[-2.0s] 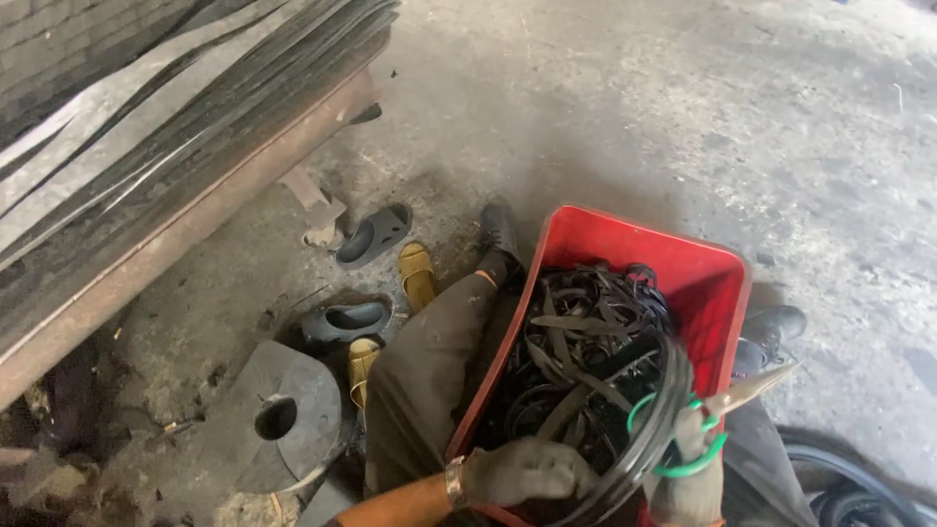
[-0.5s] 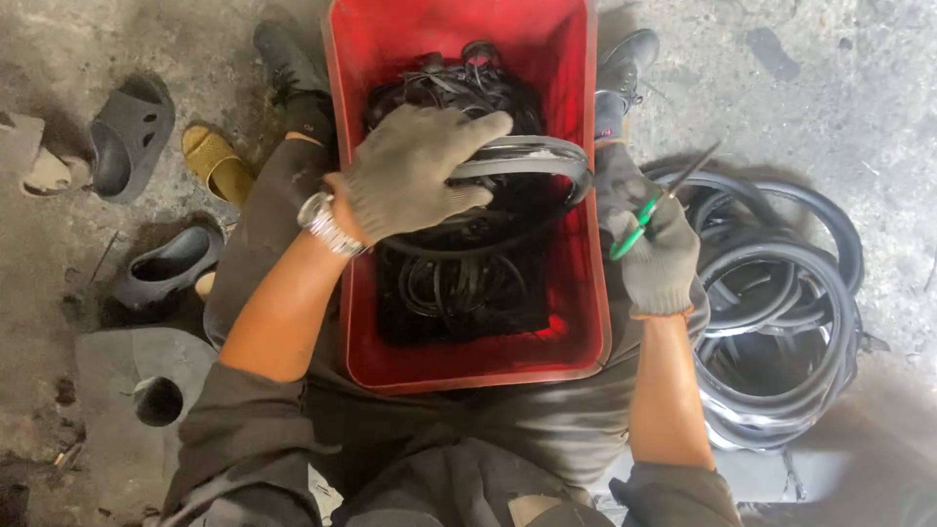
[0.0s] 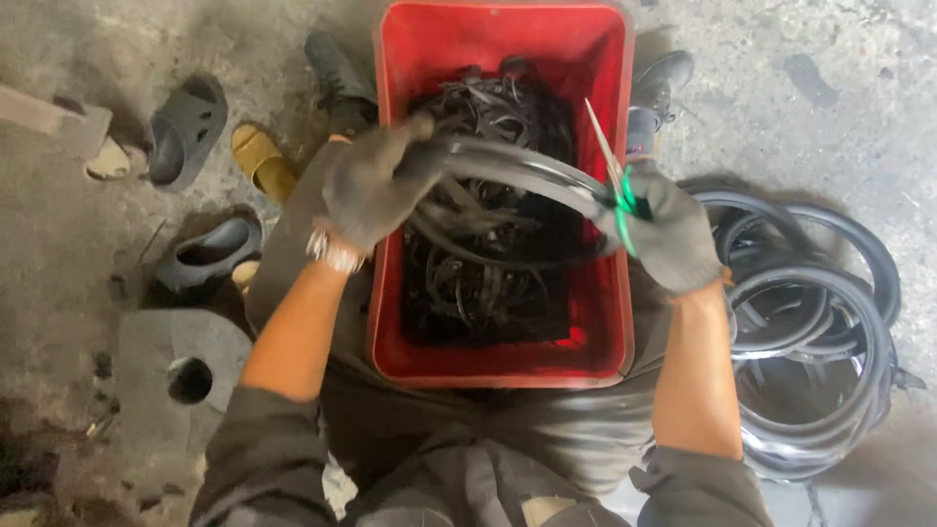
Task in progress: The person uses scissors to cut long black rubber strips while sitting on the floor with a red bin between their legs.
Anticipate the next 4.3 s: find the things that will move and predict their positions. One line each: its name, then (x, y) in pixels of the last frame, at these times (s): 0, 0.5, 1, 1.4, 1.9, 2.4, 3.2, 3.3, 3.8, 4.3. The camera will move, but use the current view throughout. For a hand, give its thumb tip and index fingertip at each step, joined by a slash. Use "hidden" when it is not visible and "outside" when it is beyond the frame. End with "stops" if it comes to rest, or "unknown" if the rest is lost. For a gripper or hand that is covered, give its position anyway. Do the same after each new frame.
green-handled scissors: (616, 179) (559, 225) (548, 282) (509, 315) (567, 242) (532, 272) (533, 267) (535, 287) (551, 275) (575, 251)
black rubber ring strip: (505, 190) (503, 138) (501, 165) (454, 208) (484, 141) (484, 166) (462, 170) (461, 172) (467, 161) (477, 151)
left hand: (446, 165)/(432, 119) (475, 74)/(500, 60) (504, 123)/(534, 134) (396, 85)/(457, 70) (423, 66)/(501, 57) (461, 132)/(528, 136) (397, 98)/(479, 83) (394, 87)/(473, 68) (418, 103)/(490, 81) (450, 118)/(530, 108)
right hand: (602, 222)/(610, 206) (533, 256)/(543, 245) (512, 303)/(522, 291) (493, 344)/(495, 322) (544, 265)/(551, 247) (529, 292)/(531, 262) (522, 294)/(522, 269) (519, 299)/(518, 276) (519, 294)/(525, 276) (543, 275)/(554, 263)

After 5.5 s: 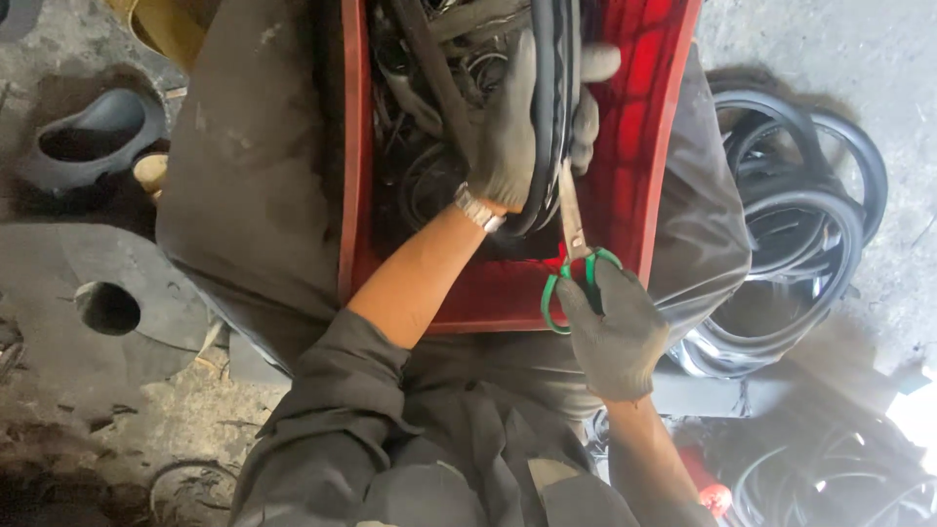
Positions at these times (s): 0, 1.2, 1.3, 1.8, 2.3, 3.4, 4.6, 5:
green-handled scissors: (575, 246) (563, 247) (560, 249) (558, 242) (568, 233) (562, 257) (522, 239) (507, 276)
black rubber ring strip: (542, 100) (545, 114) (545, 114) (542, 116) (558, 35) (423, 71) (414, 68) (390, 62)
left hand: (511, 36)/(603, 72) (520, 13)/(581, 45) (521, 17)/(587, 34) (518, 19)/(578, 45) (523, 20)/(594, 40) (409, 80)/(472, 75) (399, 68)/(456, 87) (372, 59)/(444, 70)
right hand: (563, 282)/(583, 267) (548, 277)/(572, 266) (545, 274)/(571, 264) (542, 267)/(568, 251) (565, 292)/(571, 268) (576, 269)/(534, 284) (527, 259)/(510, 266) (513, 321)/(515, 308)

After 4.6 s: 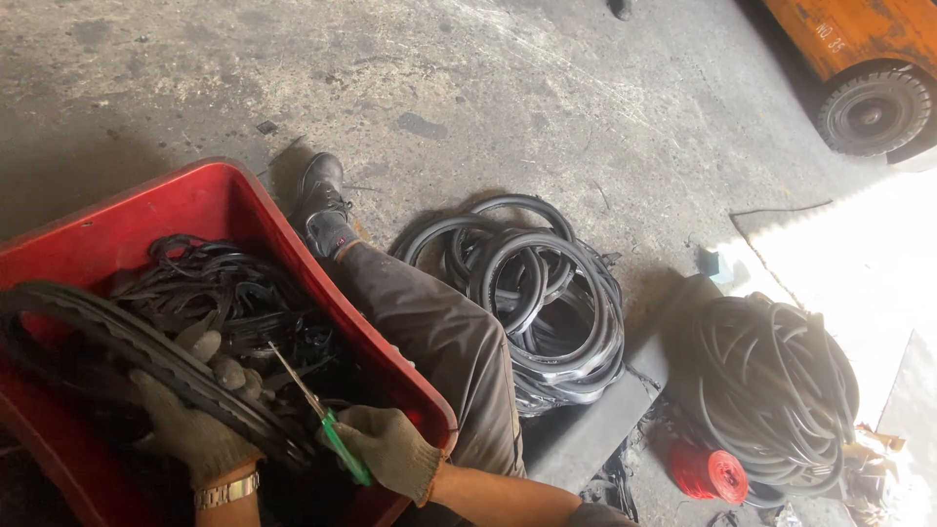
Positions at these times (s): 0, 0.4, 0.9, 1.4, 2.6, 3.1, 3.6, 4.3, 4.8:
green-handled scissors: (322, 416) (318, 457) (360, 418) (351, 414) (345, 410) (336, 407) (385, 381) (353, 412) (351, 407)
black rubber ring strip: (154, 359) (116, 374) (277, 328) (267, 339) (262, 347) (258, 350) (259, 349) stops
left hand: (141, 367)/(202, 347) (95, 384)/(174, 348) (222, 293)/(280, 289) (202, 310)/(269, 302) (187, 319)/(263, 306) (188, 318)/(266, 314) (189, 317)/(265, 309) (196, 315)/(274, 319) (200, 316)/(269, 316)
right hand: (333, 428)/(330, 443) (344, 489)/(342, 476) (368, 452)/(376, 430) (355, 444)/(365, 422) (346, 440)/(364, 414) (338, 435)/(352, 414) (395, 409)/(389, 395) (358, 442)/(368, 413) (352, 437)/(367, 414)

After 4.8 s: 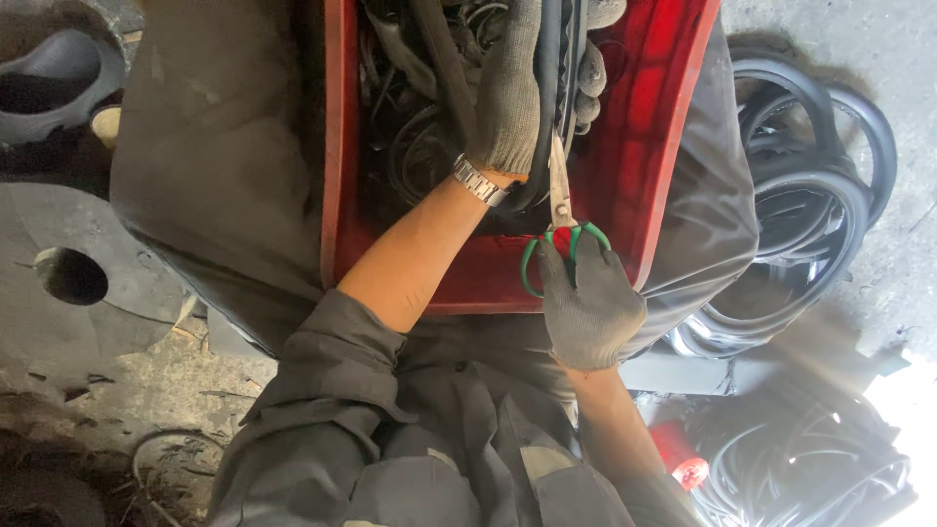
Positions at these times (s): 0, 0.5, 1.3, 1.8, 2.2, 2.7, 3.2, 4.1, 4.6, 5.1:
green-handled scissors: (562, 217) (561, 209) (564, 193) (565, 179) (570, 167) (585, 137) (580, 115) (620, 182) (565, 248) (579, 246)
black rubber ring strip: (550, 85) (550, 84) (547, 82) (545, 80) (548, 81) (555, 82) (547, 80) (579, 95) (519, 106) (564, 91)
left hand: outside/(577, 49) outside/(576, 57) (531, 25)/(576, 56) (532, 38)/(582, 66) (522, 61)/(583, 64) (557, 33)/(595, 65) (519, 42)/(556, 27) (557, 37)/(606, 59) outside outside/(607, 32)
right hand: (543, 244)/(571, 236) (541, 236)/(575, 225) (542, 226)/(572, 216) (545, 213)/(576, 210) (549, 201)/(584, 202) (563, 172)/(599, 181) (560, 148)/(591, 156) (630, 208)/(606, 205) (580, 280)/(560, 265) (571, 287)/(588, 270)

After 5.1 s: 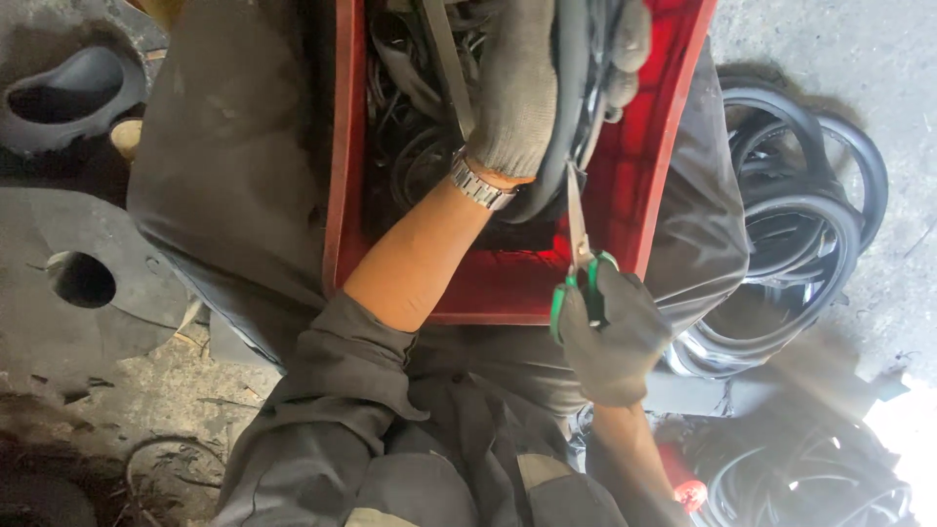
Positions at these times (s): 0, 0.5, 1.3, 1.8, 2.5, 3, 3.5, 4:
green-handled scissors: (581, 249) (565, 242) (559, 226) (564, 214) (564, 197) (562, 189) (566, 172) (563, 167)
black rubber ring strip: (568, 95) (554, 103) (548, 99) (546, 98) (540, 96) stops
left hand: outside/(610, 38) (534, 5)/(575, 44) (527, 8)/(570, 47) (520, 10)/(563, 48) (521, 11)/(566, 57) (511, 15)/(564, 55) (528, 49)/(548, 49) (538, 66)/(538, 51)
right hand: (573, 289)/(590, 272) (550, 272)/(575, 249) (540, 254)/(567, 242) (544, 244)/(570, 236) (544, 231)/(574, 217) (540, 227)/(572, 213) (547, 211)/(576, 206) (542, 206)/(575, 209)

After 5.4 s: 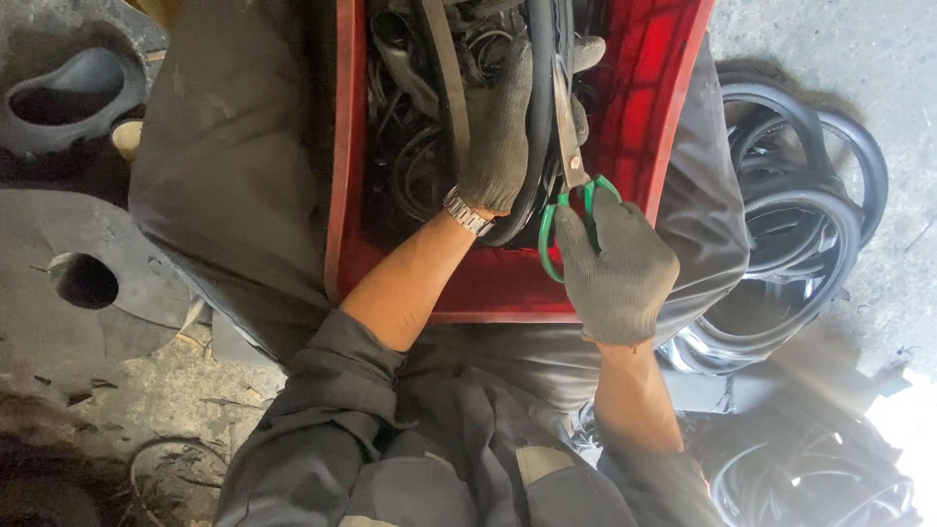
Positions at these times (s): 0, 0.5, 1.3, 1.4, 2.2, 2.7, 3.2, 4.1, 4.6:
green-handled scissors: (575, 171) (582, 155) (613, 84) (614, 75) (592, 247) (560, 253) (557, 239) (558, 224) (544, 237)
black rubber ring strip: (539, 105) (540, 105) (566, 104) (561, 102) (554, 109) (532, 112) (531, 119) (529, 121) (518, 118)
left hand: (529, 81)/(565, 89) (524, 68)/(558, 83) (555, 77)/(591, 110) (544, 75)/(588, 95) outside/(604, 72) (502, 8)/(573, 83) (515, 29)/(570, 89) (514, 54)/(561, 101) (504, 23)/(555, 93)
right hand: (561, 212)/(587, 204) (569, 192)/(591, 185) (608, 125)/(632, 136) (610, 125)/(632, 124) (585, 278)/(604, 250) (545, 285)/(574, 271) (539, 268)/(568, 258) (540, 253)/(569, 246) (531, 263)/(562, 242)

